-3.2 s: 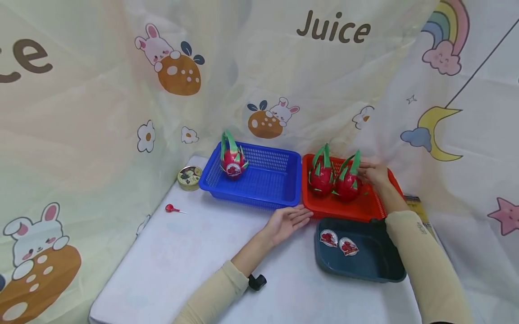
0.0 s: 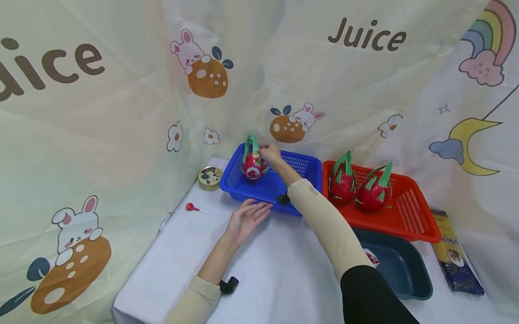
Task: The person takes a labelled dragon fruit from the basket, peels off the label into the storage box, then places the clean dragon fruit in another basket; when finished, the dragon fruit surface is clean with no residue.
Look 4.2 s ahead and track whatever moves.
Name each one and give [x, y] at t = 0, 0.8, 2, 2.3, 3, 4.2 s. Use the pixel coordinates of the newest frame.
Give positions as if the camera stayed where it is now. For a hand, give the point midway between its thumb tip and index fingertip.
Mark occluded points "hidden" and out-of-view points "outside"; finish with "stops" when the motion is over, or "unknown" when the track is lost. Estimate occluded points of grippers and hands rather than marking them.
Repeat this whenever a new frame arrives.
red dragon fruit with green leaves: [254, 165] [259, 169] [297, 215] [294, 228] [290, 245] [287, 245]
round red and white label: [253, 173] [253, 177] [295, 229] [293, 242] [290, 259] [288, 257]
left hand: [256, 202] [254, 201] [258, 199] [258, 200] [263, 205] [286, 228]
right hand: [259, 148] [270, 151] [314, 190] [311, 204] [305, 221] [308, 223]

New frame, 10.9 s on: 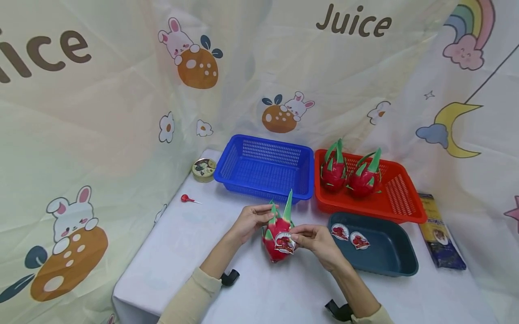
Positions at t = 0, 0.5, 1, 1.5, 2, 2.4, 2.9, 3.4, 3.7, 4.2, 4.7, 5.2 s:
round red and white label: [285, 243] [284, 243] [285, 243] [282, 242] [284, 240] [291, 237] [330, 232] [353, 246] [353, 254] stops
right hand: [293, 237] [293, 236] [293, 236] [288, 238] [291, 233] [296, 231] [339, 226] [361, 240] [361, 248] [361, 253] [362, 244] [329, 215]

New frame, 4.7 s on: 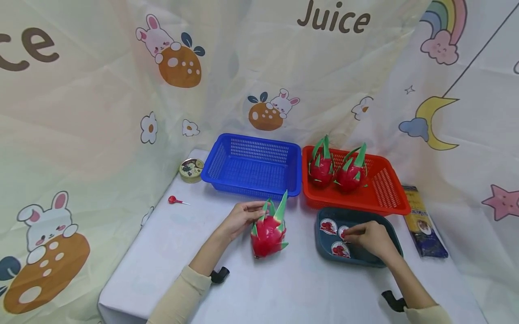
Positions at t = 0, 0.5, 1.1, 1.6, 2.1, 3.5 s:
red dragon fruit with green leaves: [268, 234] [268, 235] [268, 237] [266, 239] [285, 232] hidden
left hand: [268, 210] [267, 210] [268, 212] [268, 214] [269, 205] [305, 199]
right hand: [349, 238] [316, 211] [288, 210] [284, 216] [302, 207] unknown

